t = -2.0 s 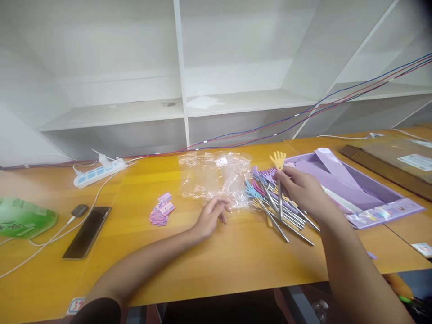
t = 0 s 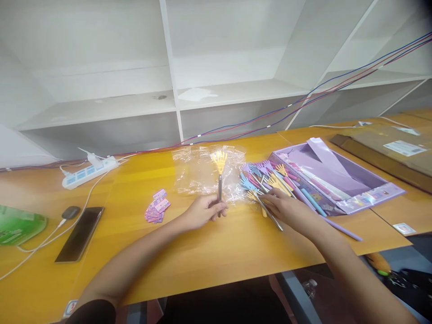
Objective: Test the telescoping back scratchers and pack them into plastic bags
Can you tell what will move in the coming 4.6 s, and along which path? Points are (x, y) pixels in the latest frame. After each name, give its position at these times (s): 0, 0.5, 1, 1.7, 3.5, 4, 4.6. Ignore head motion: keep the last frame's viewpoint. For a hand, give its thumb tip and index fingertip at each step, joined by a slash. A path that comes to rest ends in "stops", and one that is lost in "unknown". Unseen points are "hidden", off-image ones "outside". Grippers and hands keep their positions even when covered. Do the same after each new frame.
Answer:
yellow telescoping back scratcher: (220, 183) (221, 184) (221, 186) (218, 182) (201, 151) (228, 128) (216, 132)
yellow handle grip: hidden hidden hidden (320, 224) (155, 171) (163, 166) (163, 163)
left hand: (227, 205)/(224, 210) (228, 206)/(225, 211) (228, 207)/(226, 214) (226, 199)/(224, 205) (177, 174)/(183, 178) (170, 168)/(178, 162) (168, 163)/(173, 155)
right hand: (266, 203)/(260, 201) (272, 205)/(268, 206) unknown

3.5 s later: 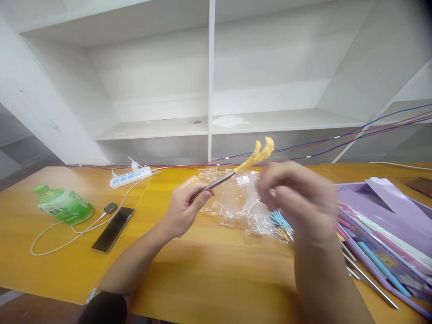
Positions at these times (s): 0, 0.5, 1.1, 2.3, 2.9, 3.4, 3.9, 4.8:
yellow telescoping back scratcher: (232, 174) (262, 158) (249, 159) (250, 160) (234, 162) (225, 167) (224, 171) (228, 174)
yellow handle grip: (189, 185) (195, 182) (195, 180) (200, 181) (188, 179) (176, 177) (178, 181) (188, 185)
left hand: (208, 192)/(212, 197) (202, 185)/(208, 181) (200, 180)/(205, 173) (204, 182)/(208, 179) (195, 179)/(197, 177) (177, 168)/(182, 174) (173, 169)/(181, 178) (178, 174)/(185, 186)
right hand: (289, 194)/(272, 193) (272, 145)/(252, 160) (262, 145)/(259, 149) (256, 148)/(287, 124) (261, 146)/(265, 138) (253, 151)/(251, 163) (257, 152)/(261, 170) (252, 156)/(260, 172)

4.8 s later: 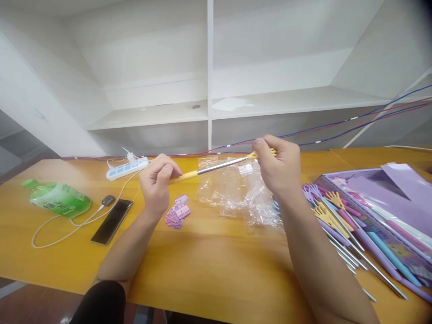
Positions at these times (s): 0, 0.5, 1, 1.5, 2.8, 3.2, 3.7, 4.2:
yellow telescoping back scratcher: (228, 163) (226, 166) (222, 168) (223, 168) (217, 168) (215, 166) (210, 164) (210, 151)
yellow handle grip: (182, 176) (187, 179) (186, 179) (187, 179) (179, 178) (176, 175) (175, 167) (152, 157)
left hand: (170, 164)/(179, 177) (175, 169)/(183, 183) (173, 168)/(181, 183) (176, 170)/(184, 183) (156, 165)/(175, 176) (184, 173)/(184, 161) (191, 166)/(192, 167) (171, 155)/(173, 156)
right hand: (257, 141)/(266, 160) (251, 144)/(257, 162) (245, 147)/(253, 164) (245, 148)/(254, 166) (234, 150)/(246, 167) (233, 163)/(239, 168) (224, 162)/(222, 163) (250, 146)/(252, 148)

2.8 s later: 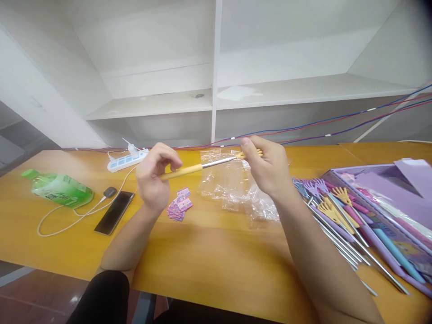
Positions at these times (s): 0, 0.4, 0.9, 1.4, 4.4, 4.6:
yellow telescoping back scratcher: (223, 161) (220, 159) (214, 157) (215, 143) (262, 128) (256, 132)
yellow handle grip: (182, 172) (178, 168) (177, 160) (153, 149) (137, 139) (152, 143)
left hand: (157, 157)/(177, 169) (187, 166)/(187, 153) (194, 159)/(195, 160) (173, 147)/(175, 148) (145, 137)/(144, 141) (159, 142)/(156, 145)
right hand: (240, 143)/(253, 160) (240, 156)/(245, 162) (229, 155)/(227, 156) (258, 138)/(259, 141) unknown

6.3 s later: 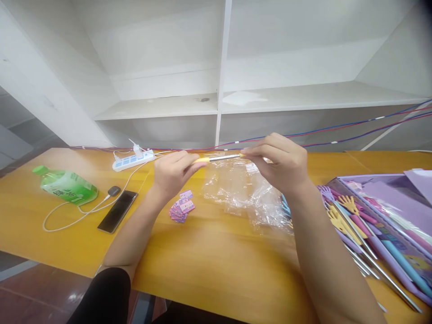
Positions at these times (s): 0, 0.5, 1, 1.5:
yellow telescoping back scratcher: (227, 157) (228, 156) (224, 157) (229, 145)
yellow handle grip: (196, 161) (197, 159) (194, 160) (175, 149)
left hand: (205, 164)/(198, 163) (202, 159)/(197, 159) (204, 161)/(200, 161) (184, 149)/(184, 150)
right hand: (245, 153)/(243, 159) (245, 153)/(245, 155) (242, 152)/(243, 157) (270, 141)/(271, 145)

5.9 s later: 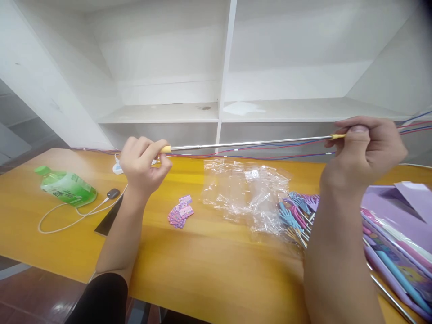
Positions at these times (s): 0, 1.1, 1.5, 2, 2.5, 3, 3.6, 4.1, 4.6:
yellow telescoping back scratcher: (252, 143) (256, 154) (226, 169) (212, 168) (204, 171) (206, 157) (212, 163) (235, 155) (232, 154)
yellow handle grip: (157, 150) (185, 163) (186, 169) (170, 167) (162, 163) (143, 154) (153, 157) (127, 149) (134, 149)
left hand: (162, 154)/(169, 148) (195, 163)/(198, 158) (204, 169)/(205, 167) (189, 166)/(193, 172) (171, 165)/(179, 174) (154, 158)/(155, 162) (159, 161)/(162, 167) (131, 153)/(129, 156) (140, 152)/(140, 155)

